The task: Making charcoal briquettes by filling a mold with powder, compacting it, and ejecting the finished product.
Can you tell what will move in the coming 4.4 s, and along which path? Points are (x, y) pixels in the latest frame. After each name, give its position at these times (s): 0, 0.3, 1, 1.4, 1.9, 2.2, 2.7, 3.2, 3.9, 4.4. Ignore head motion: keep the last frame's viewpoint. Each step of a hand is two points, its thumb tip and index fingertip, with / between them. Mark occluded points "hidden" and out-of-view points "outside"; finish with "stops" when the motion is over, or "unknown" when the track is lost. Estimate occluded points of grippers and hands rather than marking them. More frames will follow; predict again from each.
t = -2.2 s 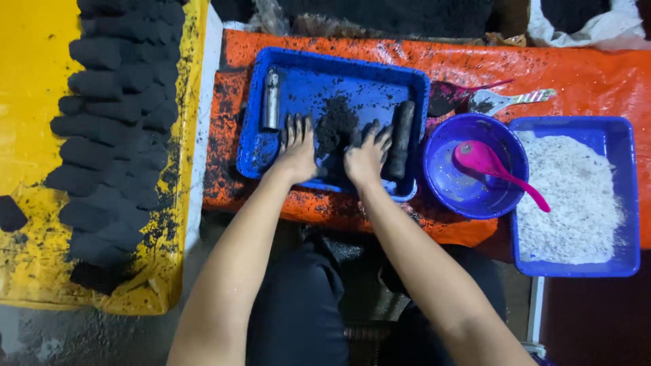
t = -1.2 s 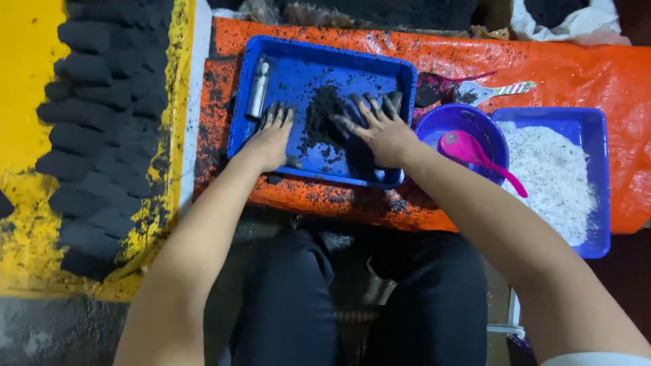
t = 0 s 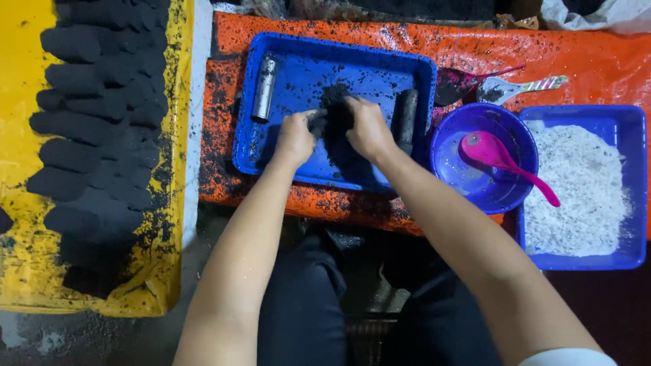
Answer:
pile of black charcoal mixture: (334, 110) (324, 112) (326, 118) (305, 121) (317, 113) (320, 112) (307, 124) (321, 120) (312, 118) (321, 110)
left hand: (318, 127)/(324, 113) (324, 134)/(308, 95) (309, 124)/(299, 85) (297, 118)/(279, 97) (304, 115)/(303, 87) (315, 97)/(312, 87) (279, 103)/(280, 93) (317, 139)/(304, 101) (304, 122)/(289, 98) (299, 123)/(294, 101)
right hand: (354, 130)/(343, 100) (351, 116)/(324, 91) (338, 110)/(369, 93) (300, 138)/(301, 105) (317, 128)/(324, 93) (314, 113)/(334, 75) (332, 142)/(310, 114) (320, 124)/(323, 94) (309, 135)/(307, 102) (324, 103)/(325, 87)

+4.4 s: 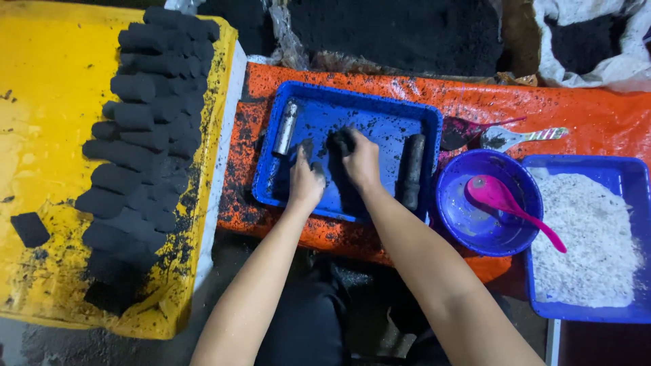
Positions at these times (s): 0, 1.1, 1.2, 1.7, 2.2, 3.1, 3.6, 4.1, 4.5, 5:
pile of black charcoal mixture: (336, 149) (332, 154) (333, 154) (332, 154) (334, 157) (340, 150) (339, 152) (343, 150) (344, 151) (358, 151)
left hand: (315, 161)/(311, 141) (315, 158)/(317, 133) (316, 158)/(319, 134) (320, 158)/(327, 137) (324, 162)/(331, 141) (322, 191)/(316, 158) (329, 183)/(328, 154) (340, 179)/(332, 148) (338, 181)/(334, 153) (291, 147)/(287, 132)
right hand: (338, 143)/(340, 130) (352, 156)/(351, 151) (352, 154)/(353, 151) (350, 149)/(347, 143) (349, 157)/(340, 145) (375, 137)/(386, 124) (349, 160)/(344, 149) (347, 174)/(352, 148) (345, 169)/(349, 163) (370, 188)/(365, 171)

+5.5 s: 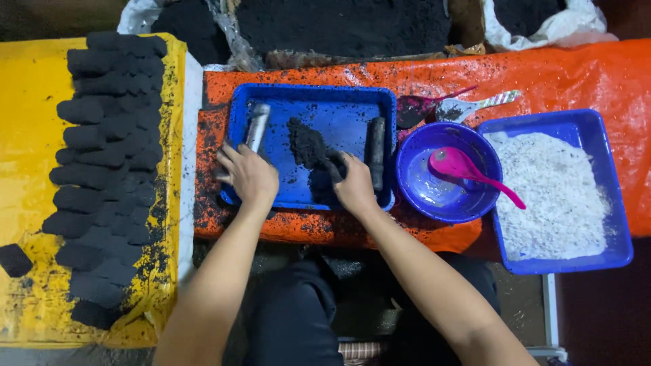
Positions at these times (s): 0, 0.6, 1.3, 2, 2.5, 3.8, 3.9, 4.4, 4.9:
silver metal tube mold: (256, 129) (335, 138) (320, 139) (347, 143) stops
pile of black charcoal mixture: (306, 143) (306, 143) (306, 143) (316, 145) (309, 145) (312, 145) (314, 143) (323, 152) (323, 161)
left hand: (262, 166)/(241, 150) (331, 154)/(319, 146) (295, 148)/(285, 143) (331, 135)/(326, 113) (310, 154)/(303, 135) (308, 132)/(314, 131) (317, 131)/(321, 132) (322, 128)/(338, 128) (329, 133)/(338, 135)
right hand: (327, 163)/(327, 155) (348, 124)/(351, 119) (344, 138)/(356, 135) (338, 158)/(345, 146) (335, 146)/(343, 128) (335, 150)/(343, 132) stops

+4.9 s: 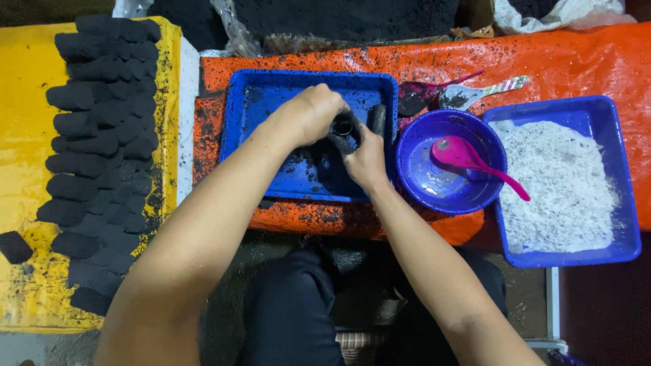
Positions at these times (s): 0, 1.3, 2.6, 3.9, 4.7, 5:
pile of black charcoal mixture: (319, 148) (313, 143) (320, 148) (320, 148) (309, 132) (311, 129)
left hand: (326, 119)/(336, 121) (319, 158)/(323, 124) (321, 119)/(341, 118) (319, 115)/(335, 102) (296, 138)/(309, 127) (313, 112)/(323, 102)

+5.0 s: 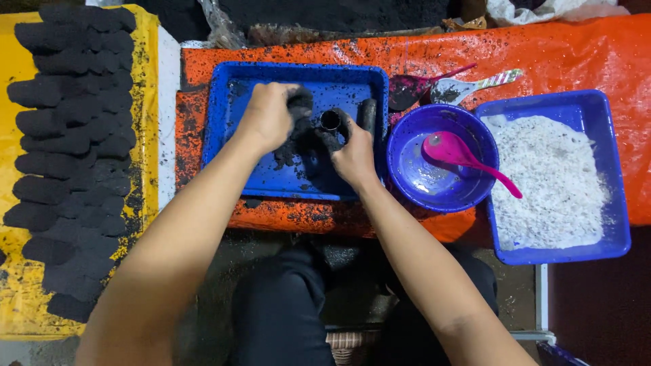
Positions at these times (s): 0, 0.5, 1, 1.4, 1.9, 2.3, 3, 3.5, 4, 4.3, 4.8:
pile of black charcoal mixture: (299, 127) (301, 152) (301, 152) (301, 152) (304, 138) (296, 124) (303, 128) (309, 156) (309, 156) (309, 156) (304, 135)
left hand: (301, 109)/(312, 98) (306, 109)/(325, 109) (314, 113)/(331, 114) (317, 112)/(336, 114) (304, 130)/(310, 100) (300, 166)/(298, 149) (293, 113)/(303, 109) (312, 105)/(330, 104) (313, 114)/(330, 112) (316, 116)/(324, 116) (298, 146)/(302, 113)

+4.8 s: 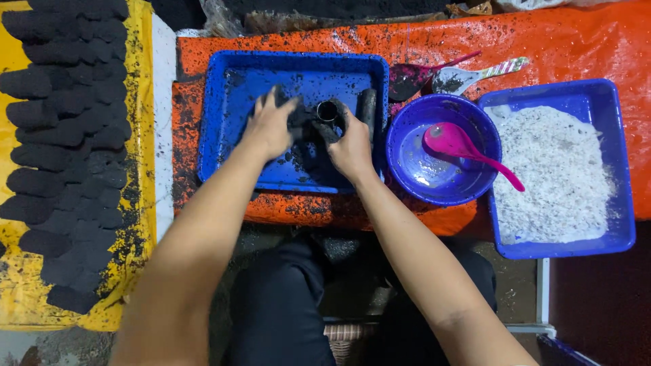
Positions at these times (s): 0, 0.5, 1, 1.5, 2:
pile of black charcoal mixture: (301, 126) (303, 117) (302, 119) (317, 112) (320, 107)
left hand: (295, 138)/(299, 103) (293, 134)/(301, 123) (288, 113)/(304, 107) (304, 108)/(324, 109) (300, 100)/(320, 111)

